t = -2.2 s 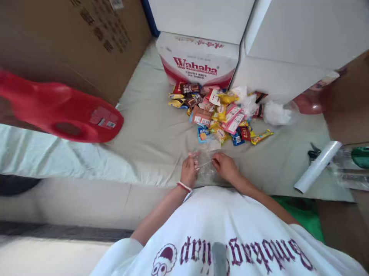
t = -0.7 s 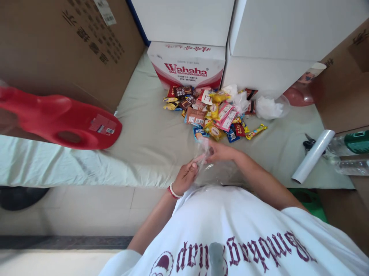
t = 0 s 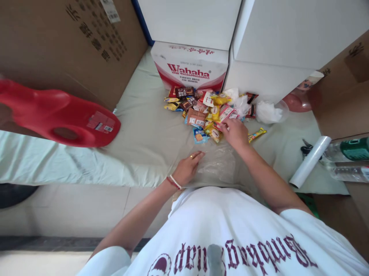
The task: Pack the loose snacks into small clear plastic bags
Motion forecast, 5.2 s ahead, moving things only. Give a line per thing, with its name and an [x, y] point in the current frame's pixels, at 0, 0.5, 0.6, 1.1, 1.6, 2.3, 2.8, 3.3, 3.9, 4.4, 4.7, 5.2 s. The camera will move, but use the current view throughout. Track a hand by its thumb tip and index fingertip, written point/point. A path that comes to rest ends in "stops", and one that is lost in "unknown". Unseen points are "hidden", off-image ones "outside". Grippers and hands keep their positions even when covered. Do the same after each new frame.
clear plastic bag: [217, 163] [216, 162] [216, 162] [208, 167] [209, 160] [204, 155] [201, 157] [203, 155] [210, 155] [211, 153] [279, 142] [295, 108]
yellow snack packet: [213, 133] [247, 124] [231, 135] [208, 159] [208, 159] [205, 155] [199, 157] [201, 154] [208, 155] [209, 152] [279, 142] [295, 107]
left hand: [197, 162]/[206, 155] [200, 183]/[199, 158] [201, 182]/[198, 158] [192, 191]/[194, 173] [185, 158]/[182, 161] [193, 153]/[191, 148] [184, 159]/[190, 148] [193, 156]/[189, 151] [202, 153]/[204, 145] [209, 165]/[209, 146] [215, 164]/[217, 151] [193, 165]/[193, 162]
right hand: [220, 126]/[221, 126] [242, 123]/[244, 115] [228, 143]/[229, 129] [224, 184]/[216, 173] [226, 149]/[230, 153] [205, 149]/[201, 150] [214, 165]/[203, 167] [209, 166]/[202, 167] [216, 151]/[214, 150] [208, 160]/[211, 151] [276, 147]/[281, 143] [301, 110]/[304, 104]

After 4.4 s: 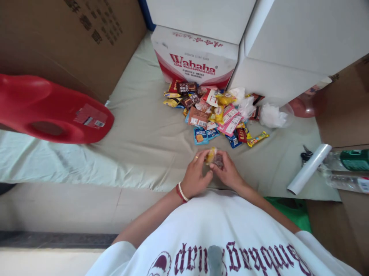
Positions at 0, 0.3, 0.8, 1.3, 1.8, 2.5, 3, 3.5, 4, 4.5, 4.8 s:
clear plastic bag: [213, 158] [282, 151] [298, 115] [298, 112] [299, 107] stops
yellow snack packet: [211, 156] [282, 150] [298, 114] [298, 110] [299, 106] stops
clear plastic bag: [246, 107] [246, 107] [246, 107] [246, 107] [250, 107] [219, 158] [218, 158] [213, 158] [217, 159] [211, 158] [219, 157]
left hand: [211, 171]/[212, 151] [217, 170]/[219, 155] [193, 169]/[192, 164] [191, 167]/[192, 163] [190, 171]/[192, 168] [215, 159]/[215, 161] [212, 156]/[210, 159] [204, 157]/[201, 164] [217, 167]/[208, 155] [196, 150]/[198, 163] [236, 176]/[226, 170]
right hand: [210, 165]/[213, 155] [279, 155]/[284, 150] [304, 117]/[308, 111] unknown

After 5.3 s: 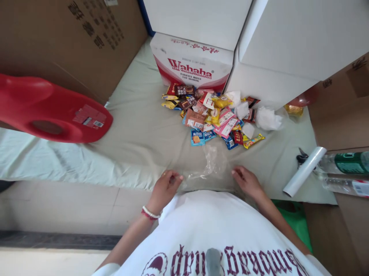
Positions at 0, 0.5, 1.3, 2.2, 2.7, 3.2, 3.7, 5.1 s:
clear plastic bag: [210, 165] [212, 161] [212, 165] [197, 169] [197, 169] [197, 169] [197, 165] [197, 160]
pink wafer packet: [226, 123] [226, 123] [242, 117] [206, 159] [211, 163] [199, 161] [202, 163] [200, 159]
left hand: [182, 175]/[180, 178] [193, 153]/[188, 157] [193, 156]/[192, 159] [170, 152]/[164, 145] [185, 166]/[187, 153] [180, 180]/[185, 166] [177, 160]/[178, 164] [178, 150]/[178, 151]
right hand: [230, 174]/[231, 173] [235, 160]/[234, 164] [241, 118]/[245, 115] [210, 162]/[208, 144] [216, 171]/[209, 156] [204, 180]/[199, 160] [222, 167]/[221, 169] [194, 148]/[191, 147]

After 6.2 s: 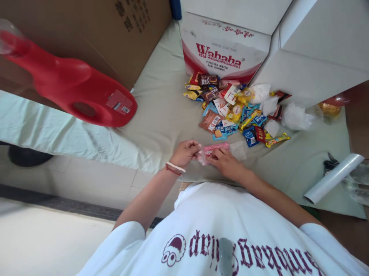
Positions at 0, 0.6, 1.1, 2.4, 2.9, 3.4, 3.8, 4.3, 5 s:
clear plastic bag: [218, 153] [221, 153] [217, 151] [332, 121] [334, 116] [337, 109] stops
pink wafer packet: [216, 151] [220, 153] [217, 151] [332, 121] [334, 115] [337, 109] stops
clear plastic bag: [273, 128] [273, 128] [273, 128] [273, 128] [273, 128] [273, 128] [279, 127] [237, 158] [245, 155]
left hand: [202, 146]/[202, 149] [221, 159]/[224, 156] [215, 151]/[209, 148] [215, 158]/[207, 158] [207, 163]/[203, 162] [208, 165]/[204, 163] [211, 165]/[208, 166] [240, 155]/[234, 159] [246, 159]/[242, 159]
right hand: [215, 163]/[206, 161] [234, 150]/[233, 151] [222, 153]/[216, 151] [334, 123]/[343, 119] unknown

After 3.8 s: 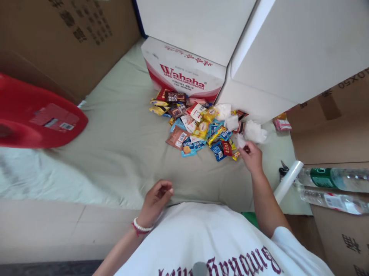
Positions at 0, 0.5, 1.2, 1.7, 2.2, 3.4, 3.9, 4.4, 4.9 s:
clear plastic bag: [240, 142] [203, 176] [209, 172] [202, 168] [197, 168] [213, 177] [185, 177] [185, 176] [190, 179]
left hand: [175, 187]/[173, 187] [204, 173]/[201, 177] [210, 177]/[208, 177] [189, 164]/[182, 167] [186, 167]/[179, 170] [198, 175]/[194, 176] [159, 189]/[157, 190] [171, 174]/[177, 163] [174, 181]/[175, 167]
right hand: [236, 148]/[236, 148] [206, 176]/[204, 176] [215, 166]/[214, 170] [225, 167]/[226, 170] [212, 157]/[213, 157] [229, 182]/[228, 170] [203, 149]/[206, 148] [198, 201]/[189, 199] [183, 145]/[173, 144]

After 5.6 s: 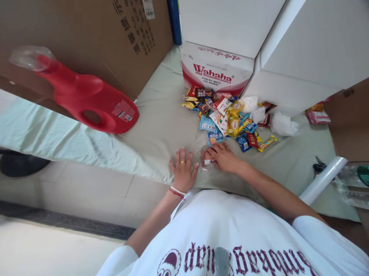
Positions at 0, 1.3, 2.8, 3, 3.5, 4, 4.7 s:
clear plastic bag: [213, 166] [215, 157] [203, 162] [205, 164] [222, 159] [216, 156] [266, 151]
brown snack packet: [208, 158] [215, 161] [209, 161] [209, 162] [219, 159] [215, 156] [266, 151]
left hand: [197, 165]/[194, 153] [198, 155]/[198, 147] [185, 162]/[188, 162] [185, 170]/[186, 170] [215, 161]/[219, 161] [216, 159]/[207, 146] [207, 154]/[203, 151]
right hand: [216, 161]/[207, 151] [213, 142]/[211, 138] [224, 166]/[212, 164] [226, 169]/[213, 166] [228, 159]/[225, 157] [222, 157]/[218, 156] [273, 152]/[274, 151]

